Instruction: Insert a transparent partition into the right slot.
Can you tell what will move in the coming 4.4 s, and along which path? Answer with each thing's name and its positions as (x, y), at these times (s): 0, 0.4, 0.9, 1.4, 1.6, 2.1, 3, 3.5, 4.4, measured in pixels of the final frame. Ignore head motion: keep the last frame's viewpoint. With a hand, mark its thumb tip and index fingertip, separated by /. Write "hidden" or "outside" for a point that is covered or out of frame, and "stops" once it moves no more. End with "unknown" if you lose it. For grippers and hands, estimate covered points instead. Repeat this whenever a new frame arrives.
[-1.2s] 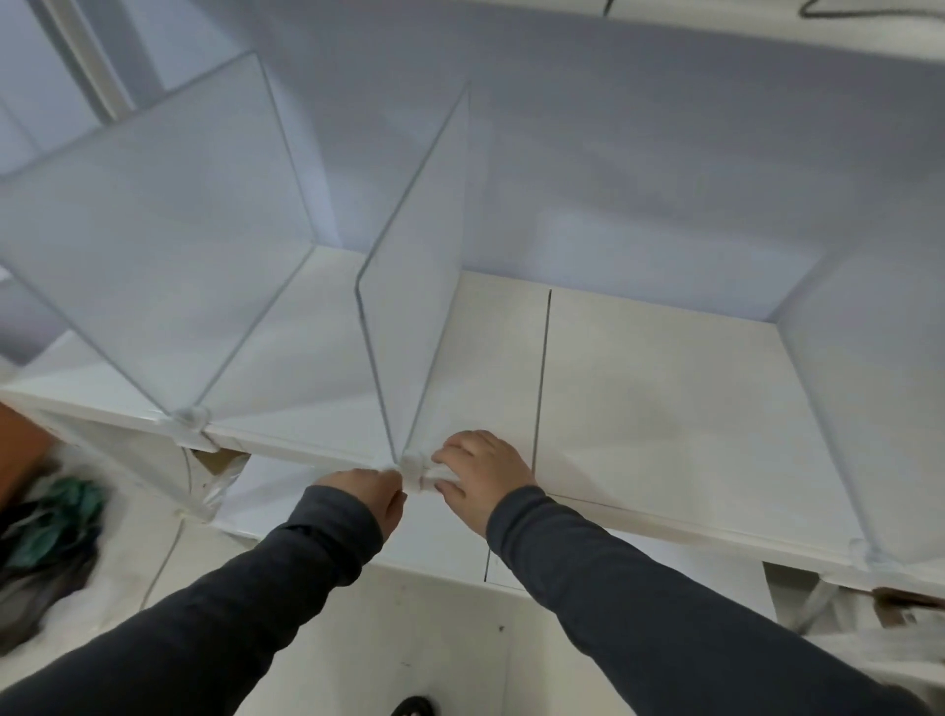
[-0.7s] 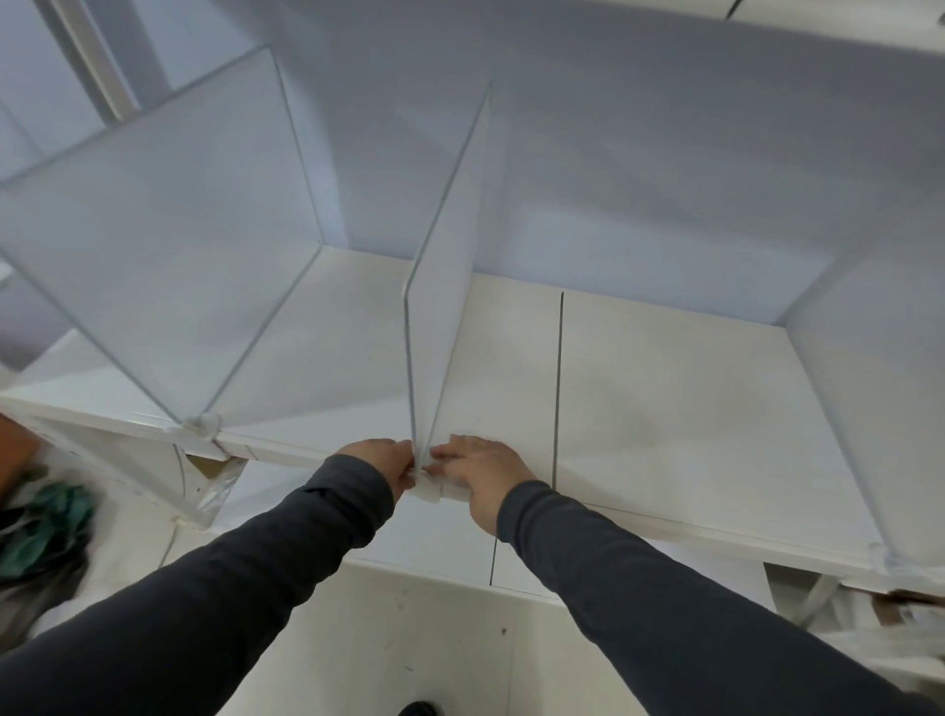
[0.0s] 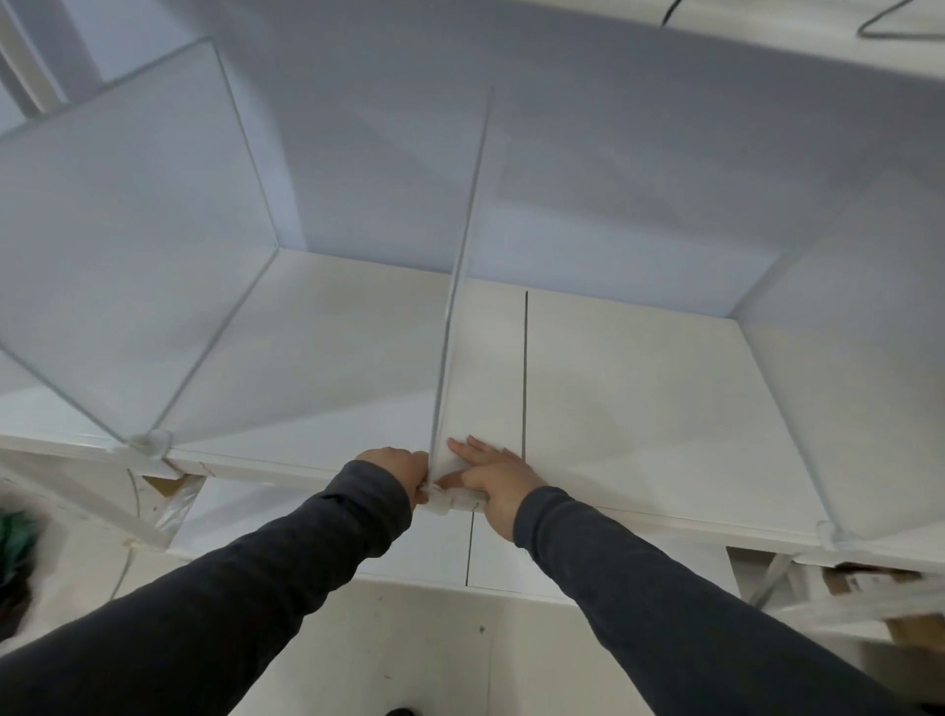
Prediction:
translucent plastic partition panel: (459, 288) (478, 288) (486, 289) stops
translucent plastic partition panel: (118, 236) (118, 236) (118, 236) (118, 236) (118, 236) (118, 236) (144, 248) (146, 248) (186, 249)
left hand: (426, 483)/(414, 467) (445, 486)/(432, 470) (452, 484)/(440, 473) (401, 488)/(407, 446) (360, 491)/(361, 411) (285, 471)/(286, 411) (137, 445)/(141, 433) (150, 448)/(151, 437) (183, 446)/(177, 433)
right hand: (489, 491)/(433, 474) (478, 489)/(454, 460) (471, 485)/(467, 489) (406, 499)/(416, 513) (368, 498)/(370, 507) (288, 474)/(281, 424) (182, 458)/(152, 435) (199, 469)/(151, 432) (240, 479)/(194, 434)

